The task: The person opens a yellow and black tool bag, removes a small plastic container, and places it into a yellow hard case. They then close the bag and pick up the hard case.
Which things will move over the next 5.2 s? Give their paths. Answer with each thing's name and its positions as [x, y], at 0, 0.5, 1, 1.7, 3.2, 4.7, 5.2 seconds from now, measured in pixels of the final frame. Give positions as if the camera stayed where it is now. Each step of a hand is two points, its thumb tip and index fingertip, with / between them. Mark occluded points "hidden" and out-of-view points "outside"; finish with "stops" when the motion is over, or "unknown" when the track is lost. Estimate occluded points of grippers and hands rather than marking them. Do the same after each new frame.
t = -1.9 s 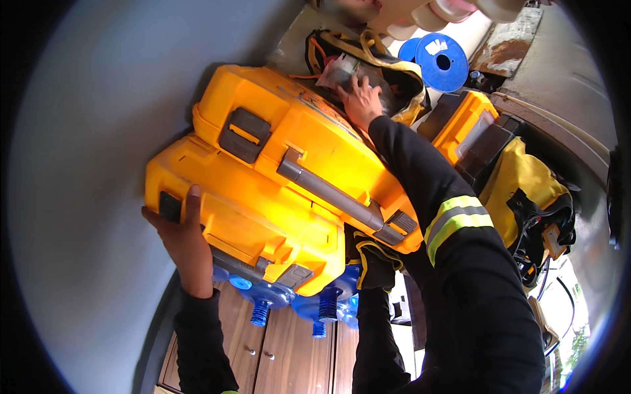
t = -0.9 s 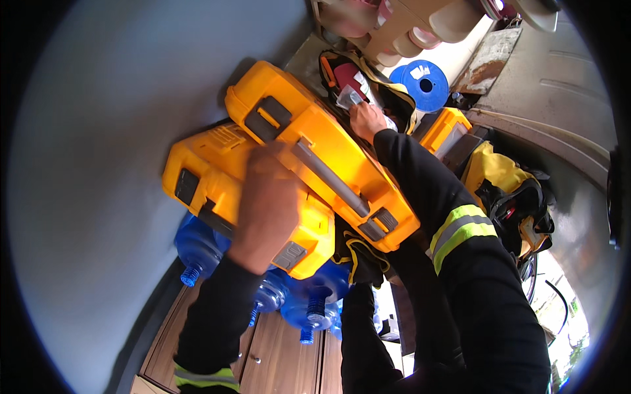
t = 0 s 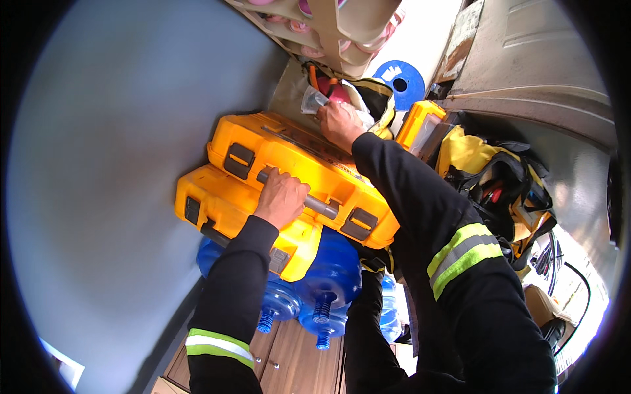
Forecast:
yellow and black canvas tool bag: [353, 101] [338, 105] [341, 252] [343, 258] [322, 251] [354, 242] [353, 241]
labelled plastic bag of cable ties: [315, 101] [294, 132] [317, 335] [322, 298] [369, 269] stops
large yellow hard case: [304, 177] [296, 174] [242, 132] stops
left hand: [297, 198]/[298, 196] [295, 183]/[297, 178] [310, 298]/[274, 253] [262, 261]/[259, 250] [233, 253]/[224, 239] [326, 228]/[326, 210] [322, 191]/[339, 158]
right hand: [324, 119]/[325, 121] [313, 164]/[317, 161] [309, 374]/[302, 364] [332, 338]/[330, 329] [406, 252]/[408, 257] [442, 219]/[442, 211] [434, 221]/[435, 212]

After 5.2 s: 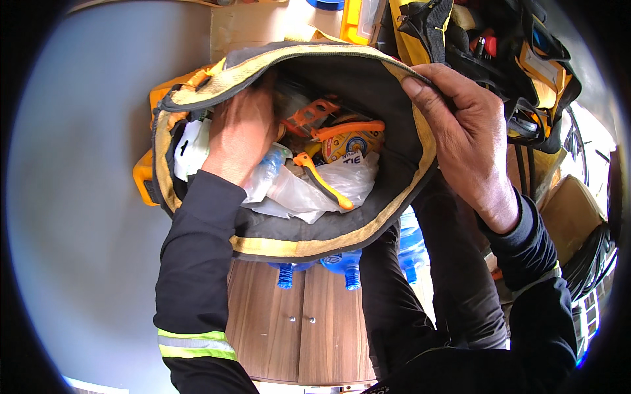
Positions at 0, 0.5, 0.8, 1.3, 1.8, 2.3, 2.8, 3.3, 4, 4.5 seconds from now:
yellow and black canvas tool bag: [296, 150] [290, 150] [291, 149] [290, 145] [274, 145] [270, 143] [281, 140] [281, 124] [278, 137] [290, 140]
clear plastic drill bit case: hidden hidden hidden [258, 127] [271, 185] [317, 198] [350, 253] [343, 233] [334, 207] [385, 88]
clear plastic case cap: hidden hidden hidden [313, 113] [350, 160] [382, 185] hidden hidden hidden hidden
small whitish plastic packet: hidden hidden hidden hidden hidden hidden hidden [220, 38] [246, 25] [254, 158]
left hand: [268, 110]/[269, 65] [295, 106]/[268, 62] [261, 90]/[269, 65] [223, 147]/[221, 105] [224, 225]/[202, 153] [189, 133]/[193, 102] [223, 49]/[223, 48] [227, 61]/[228, 37] [218, 15]/[229, 17] [214, 166]/[239, 165]
right hand: [407, 85]/[407, 75] [400, 85]/[401, 79] [403, 86]/[402, 80] [400, 89]/[380, 53] [384, 203]/[349, 124] [384, 205]/[378, 164] [381, 251]/[374, 212] [374, 191]/[358, 174] [378, 228]/[377, 182] [394, 157]/[401, 121]

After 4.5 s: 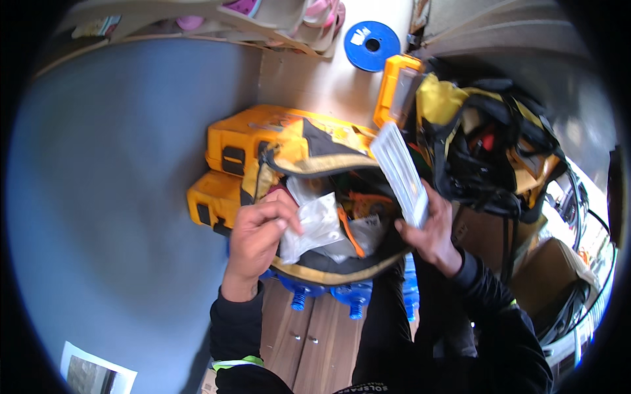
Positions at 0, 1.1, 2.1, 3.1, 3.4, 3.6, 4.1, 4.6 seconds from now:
yellow and black canvas tool bag: [330, 205] [322, 211] [314, 201] [321, 196] [308, 194] [321, 207] [304, 185] [297, 204]
clear plastic drill bit case: [400, 175] [334, 208] [316, 195] [329, 185] [336, 173] [344, 180] [304, 196] [311, 220]
black bag with yellow trim: hidden hidden [338, 370] [532, 198] [525, 212] stops
left hand: [288, 225]/[303, 228] [398, 209]/[387, 204] outside/[310, 390] [505, 218]/[490, 198] [405, 265]/[403, 241] [271, 225]/[241, 228] [264, 194]/[258, 189] [239, 203]/[234, 192]
right hand: [398, 227]/[408, 200] [359, 250]/[370, 221] [338, 228]/[345, 203] [350, 219]/[359, 193] [357, 207]/[371, 173] [362, 219]/[374, 188] [316, 229]/[336, 204] [329, 254]/[346, 228]

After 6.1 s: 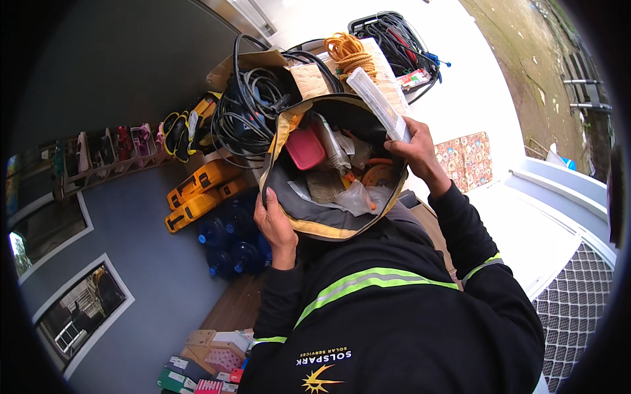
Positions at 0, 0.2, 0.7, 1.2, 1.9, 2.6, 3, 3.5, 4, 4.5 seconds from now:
clear plastic drill bit case: [379, 105] [389, 97] [343, 142] [325, 193] [336, 172] [323, 196] [321, 227] [315, 247] [347, 269] [332, 290]
clear plastic case cap: hidden hidden [375, 149] [380, 179] [366, 141] [294, 171] [285, 205] [276, 229] hidden hidden
left hand: [265, 188]/[275, 181] [262, 192]/[275, 197] [279, 172]/[251, 154] [337, 227]/[314, 148] [296, 242]/[287, 174] [211, 154]/[272, 107] [239, 138]/[293, 197] [217, 164]/[272, 218] [321, 275]/[329, 239] [302, 278]/[296, 278]
right hand: [388, 145]/[386, 129] [401, 135]/[396, 130] [368, 166]/[371, 136] [378, 207]/[359, 165] [361, 188]/[330, 138] [341, 207]/[313, 214] [332, 242]/[316, 236] [324, 265]/[312, 255] [359, 279]/[352, 244] [348, 301]/[345, 268]

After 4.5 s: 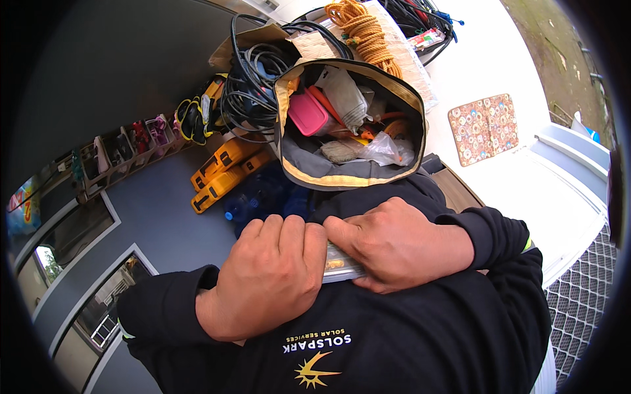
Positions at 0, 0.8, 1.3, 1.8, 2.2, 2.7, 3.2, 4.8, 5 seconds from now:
clear plastic drill bit case: [338, 263] [348, 249] [354, 256] [357, 241] [354, 256] [352, 271] [381, 246] [369, 226] [368, 222]
clear plastic case cap: hidden [314, 251] [316, 261] [318, 250] [314, 266] [311, 285] [263, 267] [272, 257] [271, 255]
left hand: [307, 251]/[299, 251] [329, 287]/[324, 230] [330, 283]/[333, 233] [334, 266]/[339, 219] [325, 278]/[334, 237] [324, 295]/[323, 249] [274, 303]/[262, 235] [293, 250]/[292, 223] [305, 245]/[290, 225]
right hand: [358, 274]/[353, 239] [382, 273]/[373, 245] [387, 273]/[375, 236] [366, 264]/[353, 213] [365, 278]/[359, 239] [366, 287]/[359, 252] [382, 264]/[373, 226] [412, 235]/[361, 204] [412, 234]/[361, 202]

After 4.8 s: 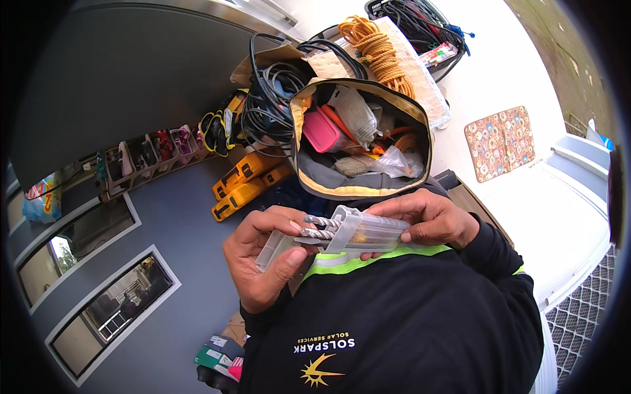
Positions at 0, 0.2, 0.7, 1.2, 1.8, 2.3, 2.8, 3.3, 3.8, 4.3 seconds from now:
clear plastic drill bit case: [367, 232] [366, 229] [362, 229] [367, 231] [370, 226] [398, 220] [387, 225] [385, 227] [383, 230] [377, 227]
clear plastic case cap: [272, 251] [273, 251] [269, 233] [266, 244] [272, 243] [308, 234] [333, 234] [346, 236] [345, 237] [329, 234]
left hand: [290, 246]/[291, 224] [303, 244]/[291, 226] [298, 222]/[298, 211] [296, 243]/[295, 223] [321, 254]/[290, 211] [363, 278]/[309, 204] [385, 277]/[333, 203] [398, 272]/[339, 215] [392, 275]/[339, 208] [368, 256]/[335, 203]
right hand: [407, 243]/[359, 212] [408, 242]/[360, 211] [406, 243]/[357, 209] [407, 240]/[365, 213] [410, 240]/[366, 210] [425, 216]/[390, 196] [415, 223]/[384, 202] [408, 220]/[380, 203] [404, 227]/[377, 211] [405, 227]/[379, 210]

